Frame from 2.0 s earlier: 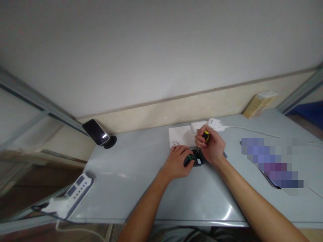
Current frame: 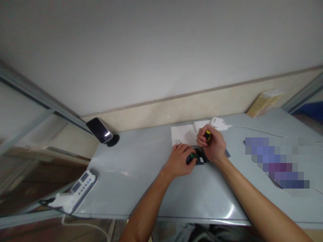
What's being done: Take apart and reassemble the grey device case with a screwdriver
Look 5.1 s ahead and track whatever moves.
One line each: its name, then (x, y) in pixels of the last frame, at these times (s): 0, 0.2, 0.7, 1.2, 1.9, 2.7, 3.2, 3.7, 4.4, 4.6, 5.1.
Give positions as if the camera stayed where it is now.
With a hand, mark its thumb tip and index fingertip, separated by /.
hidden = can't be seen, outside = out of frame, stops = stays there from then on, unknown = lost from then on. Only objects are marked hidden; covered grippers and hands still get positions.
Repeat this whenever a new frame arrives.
yellow and black screwdriver: (207, 137) (208, 136) (207, 137) (206, 138) (210, 137) (214, 134) (222, 134) (209, 138) (202, 139) (196, 135) (196, 135)
left hand: (195, 159)/(195, 155) (194, 159)/(195, 155) (194, 160)/(196, 155) (195, 159)/(196, 155) (194, 158)/(195, 154) (188, 138)/(189, 138) (190, 145)/(190, 143) (192, 167)/(187, 150) (192, 167)/(188, 150) (192, 167)/(187, 149) (194, 168)/(187, 153)
right hand: (207, 126)/(205, 135) (207, 125)/(205, 134) (207, 126)/(204, 136) (206, 127)/(204, 137) (209, 126)/(208, 136) (217, 124)/(218, 127) (229, 123)/(225, 127) (221, 124)/(214, 131) (207, 128)/(203, 133) (198, 125)/(196, 127) (201, 124)/(196, 129)

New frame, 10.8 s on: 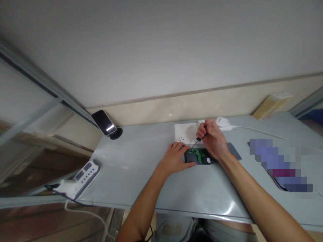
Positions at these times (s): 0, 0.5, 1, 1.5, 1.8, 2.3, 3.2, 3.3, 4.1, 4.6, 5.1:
yellow and black screwdriver: (199, 138) (199, 137) (198, 137) (200, 137) (198, 137) (199, 138) (202, 135) (203, 134) (203, 135) (203, 133) (201, 139)
left hand: (196, 165)/(190, 150) (197, 164)/(191, 150) (196, 165)/(190, 150) (196, 165)/(190, 150) (196, 164)/(190, 150) (195, 162)/(191, 150) (193, 158)/(190, 151) stops
right hand: (208, 123)/(207, 125) (207, 126)/(201, 128) (204, 128)/(198, 129) (205, 126)/(205, 128) (205, 128)/(199, 129) (201, 132)/(203, 131) (212, 123)/(205, 125) (214, 121)/(206, 123) (211, 127)/(204, 129) (213, 123)/(203, 130) (215, 126)/(212, 139)

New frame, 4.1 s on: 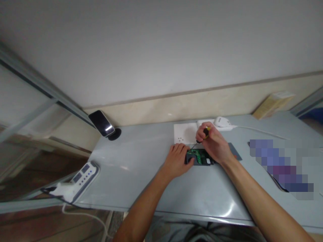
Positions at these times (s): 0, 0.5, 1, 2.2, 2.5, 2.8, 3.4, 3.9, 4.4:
yellow and black screwdriver: (203, 136) (203, 134) (201, 141) (215, 134) (222, 132) (228, 132) (211, 167) (214, 174) (221, 193)
green circuit board: (200, 157) (201, 157) (201, 156) (200, 156) (200, 156) (200, 156) (196, 154) (197, 162) (197, 182)
plain grey case half: (196, 159) (197, 159) (197, 159) (195, 159) (195, 159) (195, 159) (190, 158) (187, 155) (189, 155)
left hand: (192, 159)/(190, 152) (193, 159)/(190, 153) (193, 159)/(190, 152) (185, 146)/(186, 145) (195, 140)/(195, 140) (199, 138)/(198, 136) (188, 165)/(189, 149) (182, 165)/(182, 145) (181, 162)/(183, 146)
right hand: (211, 128)/(204, 130) (213, 124)/(203, 131) (215, 127)/(212, 140) (243, 115)/(239, 126) (246, 117)/(244, 125) (250, 112)/(246, 121) (206, 166)/(197, 153) (213, 173)/(201, 161) (220, 187)/(203, 176)

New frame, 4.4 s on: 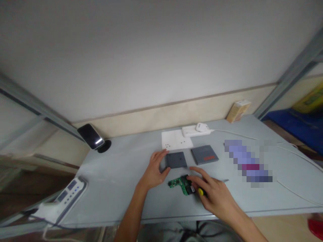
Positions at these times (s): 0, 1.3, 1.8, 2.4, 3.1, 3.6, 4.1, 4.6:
yellow and black screwdriver: (202, 192) (200, 180) (198, 182) (198, 180) (200, 180) (199, 179) (200, 177) (200, 175)
grey case lid with red label: (204, 155) (202, 155) (195, 156) (196, 156) (195, 155) stops
left hand: (168, 167)/(169, 152) (165, 164)/(168, 161) (166, 165)/(167, 163) (166, 167)/(167, 159) (166, 167)/(168, 158) stops
right hand: (201, 186)/(187, 178) (198, 174)/(190, 164) (197, 176)/(186, 170) (197, 176)/(185, 168) (200, 176)/(189, 165) (199, 174)/(189, 166) (201, 174)/(191, 165) (200, 170)/(192, 161)

